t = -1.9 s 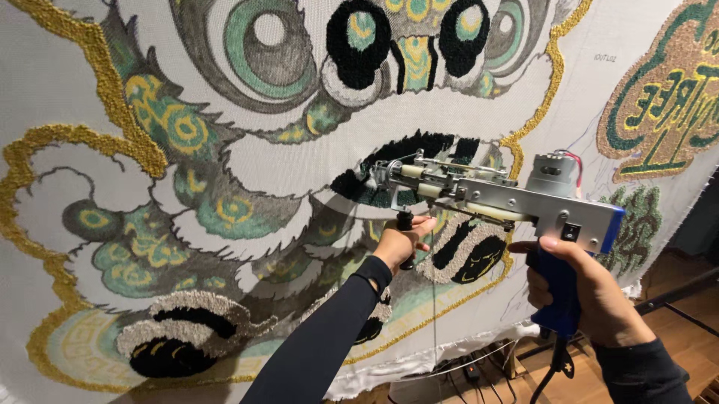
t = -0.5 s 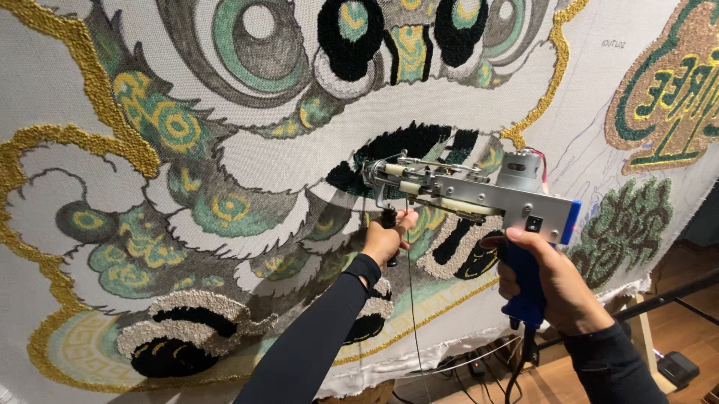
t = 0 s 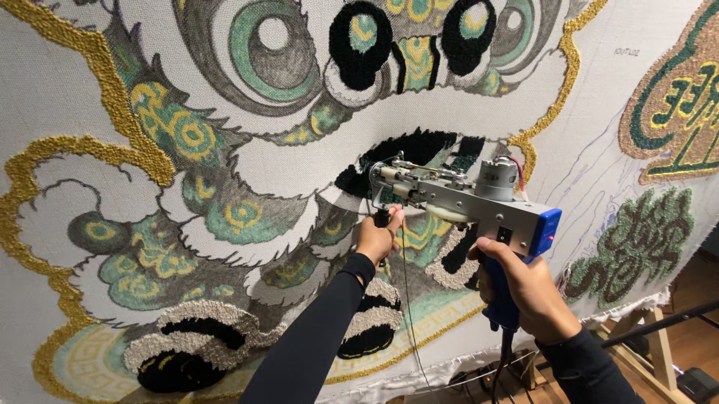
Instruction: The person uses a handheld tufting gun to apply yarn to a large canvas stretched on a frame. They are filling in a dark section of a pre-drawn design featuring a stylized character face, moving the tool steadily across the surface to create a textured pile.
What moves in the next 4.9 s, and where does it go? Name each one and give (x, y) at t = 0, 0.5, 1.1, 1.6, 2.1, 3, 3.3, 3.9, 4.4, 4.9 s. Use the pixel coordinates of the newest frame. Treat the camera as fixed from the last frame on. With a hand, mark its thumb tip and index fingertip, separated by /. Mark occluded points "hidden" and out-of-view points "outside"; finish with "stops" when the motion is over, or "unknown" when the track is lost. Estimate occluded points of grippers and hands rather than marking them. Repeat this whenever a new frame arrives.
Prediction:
silver and blue tufting gun: (482, 211) (486, 205) (486, 204) (511, 204) (549, 220) (529, 223) (520, 217) (487, 209) (487, 201) (487, 201)
left hand: (403, 212)/(402, 206) (399, 208)/(398, 202) (401, 206)/(400, 201) (419, 210)/(419, 208) (436, 231)/(438, 234) (432, 233)/(426, 225) (427, 227)/(421, 220) (408, 214)/(406, 217) (407, 204)/(405, 207) (405, 203)/(405, 206)
right hand: (483, 242)/(475, 258) (484, 235)/(469, 254) (481, 233)/(470, 253) (518, 236)/(488, 250) (571, 258)/(538, 271) (547, 254)/(509, 266) (535, 249)/(499, 262) (489, 240)/(478, 260) (486, 232)/(475, 254) (483, 231)/(469, 253)

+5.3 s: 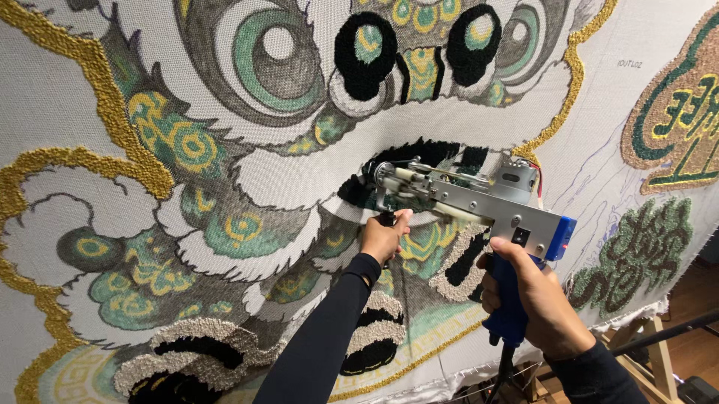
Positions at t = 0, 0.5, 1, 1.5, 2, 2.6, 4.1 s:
silver and blue tufting gun: (497, 211) (496, 208) (524, 214) (573, 223) (552, 229) (538, 224) (494, 221)
left hand: (409, 212)/(408, 215) (409, 210)/(407, 216) (427, 218)/(419, 211) (453, 233)/(454, 238) (439, 240)/(444, 240) (429, 246)/(436, 248) (407, 225)/(403, 231)
right hand: (495, 241)/(482, 265) (495, 241)/(481, 264) (534, 248)/(500, 262) (605, 260)/(554, 269) (581, 267)/(535, 279) (561, 260)/(521, 277) (499, 253)/(481, 276)

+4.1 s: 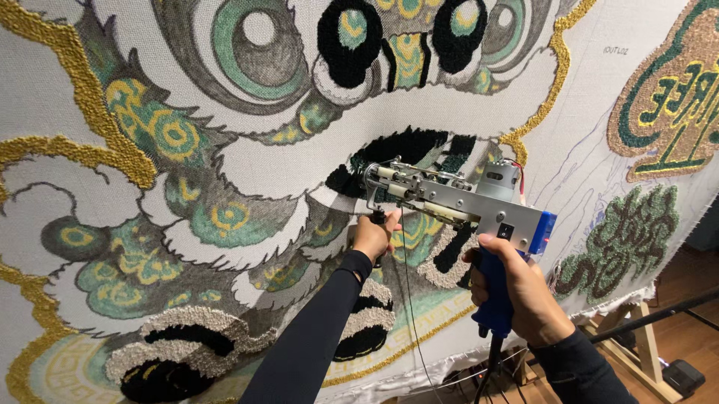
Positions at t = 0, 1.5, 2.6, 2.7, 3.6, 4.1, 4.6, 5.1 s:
silver and blue tufting gun: (482, 209) (494, 195) (563, 210) (556, 211) (526, 216) (499, 211) (478, 207) (480, 203)
left hand: (397, 213)/(394, 218) (405, 193)/(389, 210) (449, 221)/(446, 222) (446, 222)/(446, 221) (430, 233)/(428, 233) (412, 224)/(410, 222) (394, 215)/(396, 218) (397, 206)/(394, 212)
right hand: (483, 239)/(467, 262) (497, 227)/(472, 248) (591, 249)/(571, 280) (583, 249)/(568, 282) (548, 251)/(507, 266) (507, 246)/(482, 261) (478, 239)/(468, 261) (477, 233)/(462, 256)

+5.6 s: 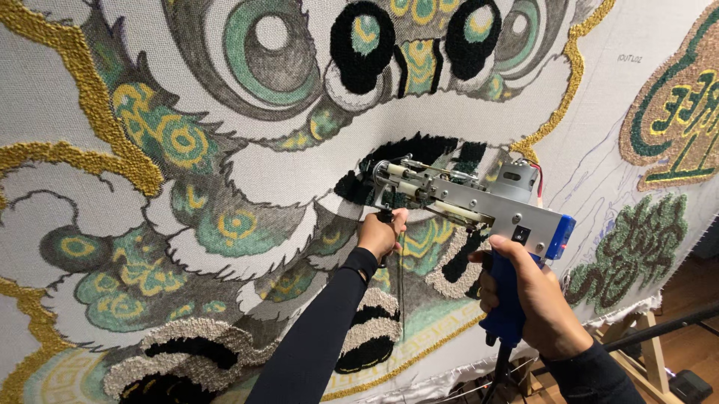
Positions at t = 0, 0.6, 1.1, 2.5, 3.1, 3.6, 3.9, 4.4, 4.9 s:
silver and blue tufting gun: (495, 209) (501, 205) (502, 205) (565, 220) (546, 223) (537, 221) (531, 223) (512, 215) (490, 214)
left hand: (406, 211)/(405, 220) (408, 207)/(404, 220) (408, 207)/(398, 223) (447, 231)/(450, 233) (438, 235)/(437, 235) (432, 234)/(429, 233) (429, 234)/(426, 234) (413, 225)/(412, 230) (395, 220)/(394, 221)
right hand: (495, 241)/(474, 262) (503, 236)/(482, 262) (506, 238)/(482, 263) (593, 256)/(556, 273) (573, 263)/(532, 279) (560, 259)/(518, 275) (551, 258)/(512, 274) (525, 250)/(495, 267) (498, 248)/(483, 271)

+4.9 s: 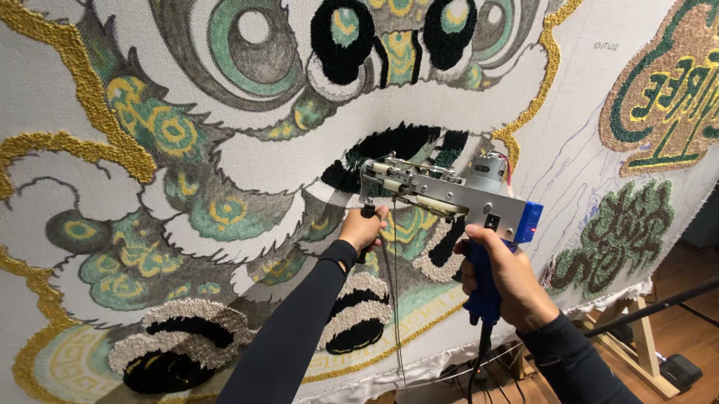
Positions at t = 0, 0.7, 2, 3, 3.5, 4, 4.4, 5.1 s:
silver and blue tufting gun: (472, 200) (474, 196) (485, 191) (564, 224) (557, 229) (546, 229) stops
left hand: (385, 208)/(384, 210) (386, 201)/(385, 204) (394, 198)/(394, 197) (418, 202)/(398, 191) (375, 204)/(367, 163) (377, 212)/(362, 164) (376, 220)/(375, 178) (377, 217)/(366, 169)
right hand: (472, 230)/(461, 252) (471, 224)/(458, 248) (485, 220)/(460, 241) (598, 265)/(543, 269) (585, 270)/(535, 274) (571, 268)/(522, 273) stops

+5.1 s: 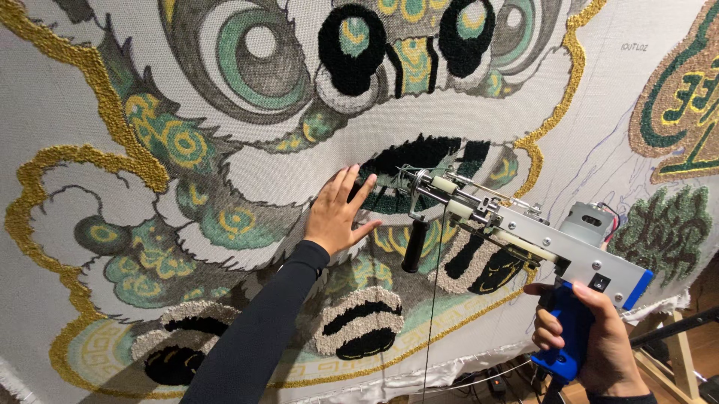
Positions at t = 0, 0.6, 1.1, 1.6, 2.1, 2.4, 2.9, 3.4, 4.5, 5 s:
silver and blue tufting gun: (554, 245) (551, 245) (544, 246) (533, 238) (525, 237) (521, 235) (493, 219) (475, 216) (517, 213) (548, 223)
left hand: (380, 221)/(370, 174) (384, 231)/(372, 182) (439, 244)/(434, 230) (429, 241)/(435, 237) (426, 239)/(426, 234) (424, 237)/(425, 232) (410, 221)/(404, 214) (403, 216)/(399, 211) (421, 221)/(422, 215) (442, 224)/(434, 213)
right hand: (579, 286)/(527, 290) (579, 288)/(527, 292) (564, 283)/(517, 289) (548, 274)/(509, 284) (538, 273)/(500, 283) (532, 269)/(497, 283) (490, 252)/(471, 270) (466, 247)/(459, 267) (521, 248)/(488, 262) (563, 265)/(522, 273)

